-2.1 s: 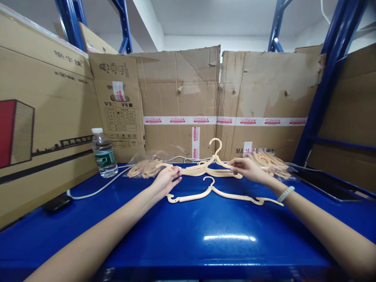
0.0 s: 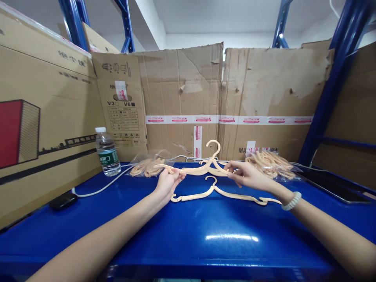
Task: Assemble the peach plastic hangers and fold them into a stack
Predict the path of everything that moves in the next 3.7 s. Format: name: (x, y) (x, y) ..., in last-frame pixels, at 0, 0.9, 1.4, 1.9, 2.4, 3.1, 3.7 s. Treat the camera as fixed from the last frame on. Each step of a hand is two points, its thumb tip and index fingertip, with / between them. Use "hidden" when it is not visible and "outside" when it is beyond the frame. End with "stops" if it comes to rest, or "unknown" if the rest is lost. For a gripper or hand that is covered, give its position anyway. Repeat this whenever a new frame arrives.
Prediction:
peach plastic folding hanger: (211, 162) (214, 182) (217, 188) (213, 184) stops
left hand: (179, 172)/(176, 171) (205, 204)/(210, 209) (202, 201)/(207, 202) (199, 198)/(205, 196) (193, 191)/(199, 186) (193, 189)/(198, 187) (209, 208)/(215, 213)
right hand: (226, 175)/(226, 174) (233, 195)/(231, 194) (236, 205)/(232, 195) (232, 191)/(230, 188) (240, 190)/(234, 184) (250, 165)/(246, 167) (248, 165)/(240, 166)

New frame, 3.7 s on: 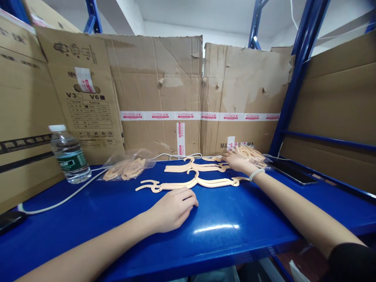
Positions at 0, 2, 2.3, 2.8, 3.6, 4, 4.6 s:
peach plastic folding hanger: (213, 158) hidden (211, 159) (190, 184) (192, 163) (196, 154) (199, 159)
left hand: (192, 206)/(199, 210) (194, 210)/(200, 212) (194, 203)/(199, 205) (192, 183)/(189, 188) (180, 174)/(174, 175) (166, 165)/(162, 166) (167, 170)/(163, 169)

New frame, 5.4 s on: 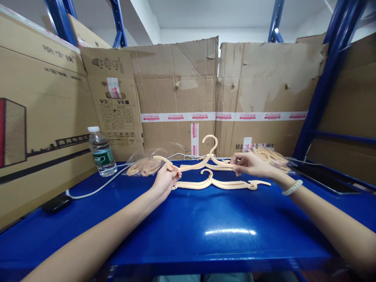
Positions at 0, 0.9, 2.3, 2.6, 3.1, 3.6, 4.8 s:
peach plastic folding hanger: (209, 157) (212, 181) stops
left hand: (180, 171)/(174, 169) (195, 190)/(198, 195) (197, 194)/(202, 194) (197, 195)/(202, 194) (196, 201)/(211, 206) (196, 200)/(207, 208) (189, 202)/(205, 208)
right hand: (231, 169)/(235, 168) (239, 192)/(238, 188) (242, 188)/(242, 184) (242, 186)/(242, 184) (239, 165)/(236, 168) (243, 164)/(241, 168) (243, 165)/(243, 169)

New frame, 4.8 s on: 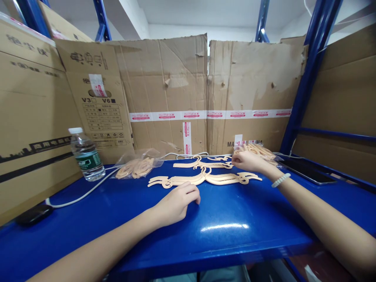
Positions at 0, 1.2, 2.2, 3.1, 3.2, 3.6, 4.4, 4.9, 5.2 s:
peach plastic folding hanger: hidden hidden hidden hidden hidden (227, 157) (214, 156) (195, 180) (198, 163)
left hand: (182, 201)/(198, 207) (185, 197)/(195, 205) (193, 200)/(195, 206) (193, 200)/(193, 206) (193, 200)/(193, 207) (193, 201)/(192, 207) (191, 194)/(191, 202) (195, 178)/(191, 182) (185, 170)/(182, 174)
right hand: (235, 162)/(235, 166) (234, 160)/(225, 159) (232, 162)/(226, 163) (233, 163)/(227, 163) unknown

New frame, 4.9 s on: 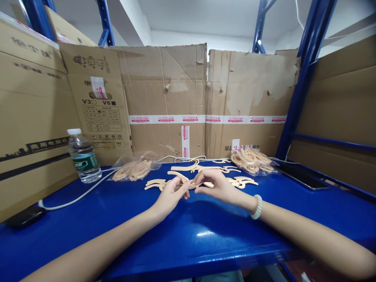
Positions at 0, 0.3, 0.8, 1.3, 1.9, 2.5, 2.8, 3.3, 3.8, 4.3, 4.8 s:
peach plastic folding hanger: (193, 184) (196, 167) (196, 165) (202, 159) (204, 161) (200, 166) (199, 165) (200, 158) (204, 156) (204, 187) (204, 184)
left hand: (192, 182)/(189, 186) (182, 174)/(180, 178) (174, 167)/(169, 172) (168, 166)/(164, 167) (173, 172)/(167, 171) (170, 175)/(165, 174) (168, 175)/(164, 174) (168, 174)/(164, 173) (195, 208)/(198, 211) (195, 212)/(198, 217) (193, 205)/(197, 204)
right hand: (195, 189)/(198, 186) (215, 168)/(212, 169) (218, 170)/(218, 172) (222, 169)/(221, 167) (223, 168)/(223, 166) (223, 176)/(223, 172) (223, 178)/(223, 174) (223, 178)/(222, 174) (230, 176)/(227, 173) (234, 197)/(231, 195) (231, 191)/(230, 188)

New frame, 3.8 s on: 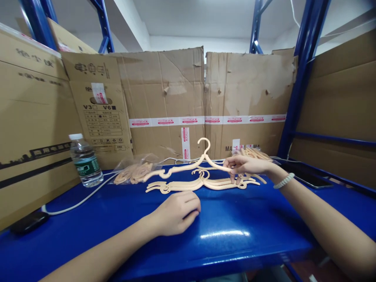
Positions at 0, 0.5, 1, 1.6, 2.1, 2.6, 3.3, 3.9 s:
peach plastic folding hanger: (204, 157) (205, 189) (205, 185) stops
left hand: (196, 209)/(199, 213) (197, 214)/(200, 218) (194, 207)/(198, 205) (191, 205)/(200, 205) (180, 207)/(198, 208) (181, 207)/(198, 209) (180, 205)/(195, 208) (186, 205)/(192, 206)
right hand: (230, 176)/(227, 173) (235, 197)/(232, 195) (233, 191)/(231, 189) (232, 188)/(232, 186) (225, 185)/(226, 186) (236, 223)/(230, 217) stops

